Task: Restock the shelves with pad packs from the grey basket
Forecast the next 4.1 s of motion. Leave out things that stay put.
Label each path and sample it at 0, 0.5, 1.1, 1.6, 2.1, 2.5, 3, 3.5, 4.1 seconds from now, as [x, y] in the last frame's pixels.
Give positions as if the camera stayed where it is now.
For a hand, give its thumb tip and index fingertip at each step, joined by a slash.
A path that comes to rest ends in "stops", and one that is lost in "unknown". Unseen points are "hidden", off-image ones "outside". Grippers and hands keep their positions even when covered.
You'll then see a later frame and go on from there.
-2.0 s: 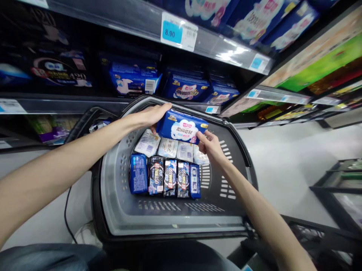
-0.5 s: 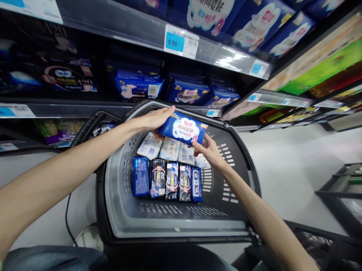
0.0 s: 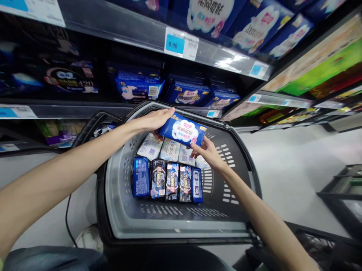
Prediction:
blue pad pack with white cloud logo: [183, 130] [183, 132] [183, 134] [187, 130] [193, 123] [191, 123] [193, 125] [194, 120] [195, 119]
left hand: [178, 109]/[175, 120] [179, 109]/[174, 121] [180, 112]/[173, 123] [183, 115]/[177, 116] [181, 132]/[180, 111] [179, 130]/[178, 107] [178, 130]/[176, 106] [179, 125]/[174, 107] [180, 119]/[175, 107]
right hand: [191, 145]/[192, 139] [190, 146]/[192, 139] [187, 149]/[191, 144] [193, 143]/[195, 137] [200, 136]/[199, 135] [198, 138]/[197, 133] [196, 140]/[197, 131] [200, 138]/[198, 130] [202, 137]/[200, 132]

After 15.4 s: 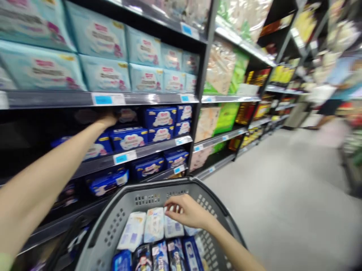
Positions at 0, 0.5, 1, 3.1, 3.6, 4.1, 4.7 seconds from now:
blue pad pack with white cloud logo: [192, 254] [192, 254] [192, 254] outside [180, 250] [167, 225] [152, 211]
left hand: [121, 116]/[118, 114] [132, 143]/[135, 129] [142, 216]/[151, 211] [135, 255]/[137, 241] [132, 259]/[138, 242] [149, 232]/[150, 211] [152, 233]/[152, 197]
right hand: [169, 214]/[165, 211] [170, 211]/[169, 202] [178, 210]/[173, 200] [191, 264]/[179, 243] unknown

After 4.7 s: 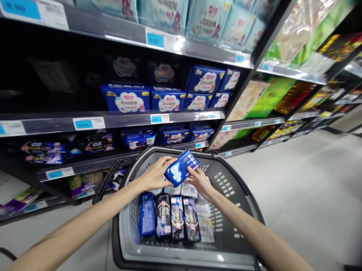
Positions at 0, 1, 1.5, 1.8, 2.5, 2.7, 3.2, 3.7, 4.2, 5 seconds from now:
blue pad pack with white cloud logo: [182, 168] [175, 166] [177, 168] [176, 168] [179, 167] [181, 168] [178, 165] [169, 146] [117, 65] [124, 68]
left hand: [175, 186]/[178, 158] [166, 155]/[166, 156] [165, 153]/[167, 156] [166, 155]/[167, 158] [169, 172]/[170, 161] [168, 176]/[172, 179] [167, 175]/[170, 169] [155, 155]/[156, 148] [107, 73]/[95, 47] [125, 72]/[111, 59]

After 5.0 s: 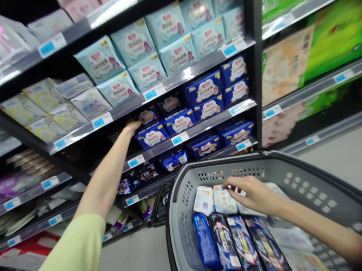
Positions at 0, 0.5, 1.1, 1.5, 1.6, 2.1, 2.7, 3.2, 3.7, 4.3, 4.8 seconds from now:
black and blue 350 pad pack: [267, 242] [267, 242] [267, 242] [261, 248] [263, 251] [226, 199] [211, 171] [214, 178] stops
left hand: [146, 119]/[138, 116] [179, 150]/[180, 137] [223, 200]/[224, 196] [223, 202]/[223, 198] [222, 201]/[222, 197] [218, 195]/[225, 180] [217, 181]/[206, 168] [202, 167]/[209, 170] [202, 166]/[210, 172] [202, 166]/[209, 172] [221, 185]/[210, 169]
right hand: [229, 188]/[223, 191] [235, 193]/[231, 190] [245, 229]/[269, 230] [257, 240]/[263, 235] [261, 240]/[264, 234] [243, 185]/[246, 180] [235, 164]/[235, 175] [234, 165]/[236, 171] [238, 160]/[239, 172] [238, 160]/[234, 172] [232, 186]/[232, 169]

